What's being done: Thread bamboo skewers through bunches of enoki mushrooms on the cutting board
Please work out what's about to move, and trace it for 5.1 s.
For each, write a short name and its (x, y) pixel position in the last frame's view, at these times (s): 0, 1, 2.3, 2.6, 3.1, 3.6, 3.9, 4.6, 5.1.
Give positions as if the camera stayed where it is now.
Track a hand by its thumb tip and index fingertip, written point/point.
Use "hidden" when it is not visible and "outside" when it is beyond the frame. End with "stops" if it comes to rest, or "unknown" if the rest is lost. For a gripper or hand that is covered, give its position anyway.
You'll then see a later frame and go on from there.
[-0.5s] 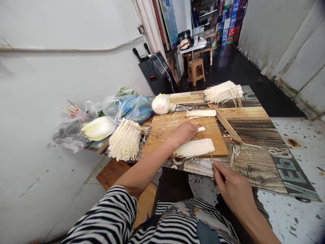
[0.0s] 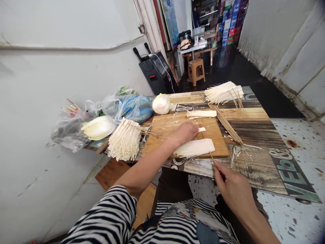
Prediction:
bamboo skewer of enoki mushrooms: (197, 147) (196, 140) (194, 129) (185, 135) (182, 137) (206, 91) (213, 82) (223, 91) (223, 91)
left hand: (199, 131)/(197, 135) (197, 131)/(196, 135) (175, 160)/(170, 134) (153, 130)/(175, 124) (153, 132)/(173, 127) (172, 159)/(171, 142) (172, 159)/(173, 142) (174, 161)/(178, 144) (175, 163)/(179, 145)
right hand: (218, 168)/(214, 161) (213, 156)/(210, 151) (197, 148)/(201, 146) (182, 164)/(181, 160) (182, 167)/(179, 160) (218, 100)/(221, 99) (222, 81)/(224, 84) (216, 103)/(218, 104) (214, 114)/(216, 115)

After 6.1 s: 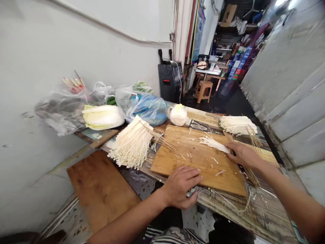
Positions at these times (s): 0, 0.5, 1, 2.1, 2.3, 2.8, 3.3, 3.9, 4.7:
bamboo skewer of enoki mushrooms: hidden hidden hidden hidden (205, 155) (217, 178) (217, 176) (215, 180) (217, 182)
loose bunch of enoki mushrooms: (215, 144) (213, 143) (212, 142) (208, 142) (208, 142) (208, 142) (208, 142) (214, 146) (218, 143)
left hand: (196, 194)/(205, 179) (197, 194)/(202, 180) (192, 203)/(200, 191) (127, 186)/(110, 159) (158, 186)/(148, 151) (223, 196)/(220, 170) (224, 190)/(223, 172) (220, 152)/(222, 147) (222, 146)/(223, 145)

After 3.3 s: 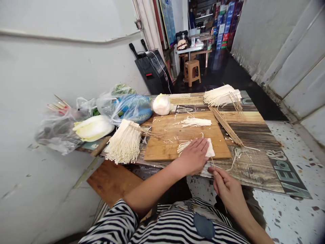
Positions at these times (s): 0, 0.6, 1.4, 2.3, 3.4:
bamboo skewer of enoki mushrooms: (202, 148) (200, 152) (203, 153) (207, 157) (210, 159)
loose bunch of enoki mushrooms: (197, 122) (202, 123) (204, 119) (201, 120) (201, 120)
left hand: (209, 158)/(209, 143) (206, 127)/(208, 121) (207, 121)/(209, 120) (210, 137)/(208, 138) (207, 140)/(210, 141)
right hand: (213, 171)/(208, 170) (217, 171)/(210, 169) (222, 174)/(213, 171) (230, 182)/(225, 169) (234, 184)/(228, 171)

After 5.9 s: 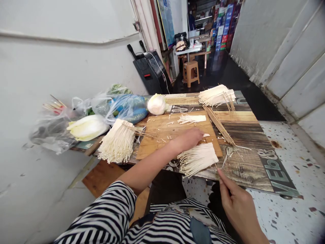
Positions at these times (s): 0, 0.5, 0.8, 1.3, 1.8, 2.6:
bamboo skewer of enoki mushrooms: (200, 157) (200, 157) (199, 157) (200, 155) (199, 149) (192, 139)
right hand: (222, 182)/(219, 170) (221, 181)/(218, 169) (222, 180)/(218, 168) (222, 176)/(217, 165) (219, 166)/(214, 157) (221, 162)/(219, 152)

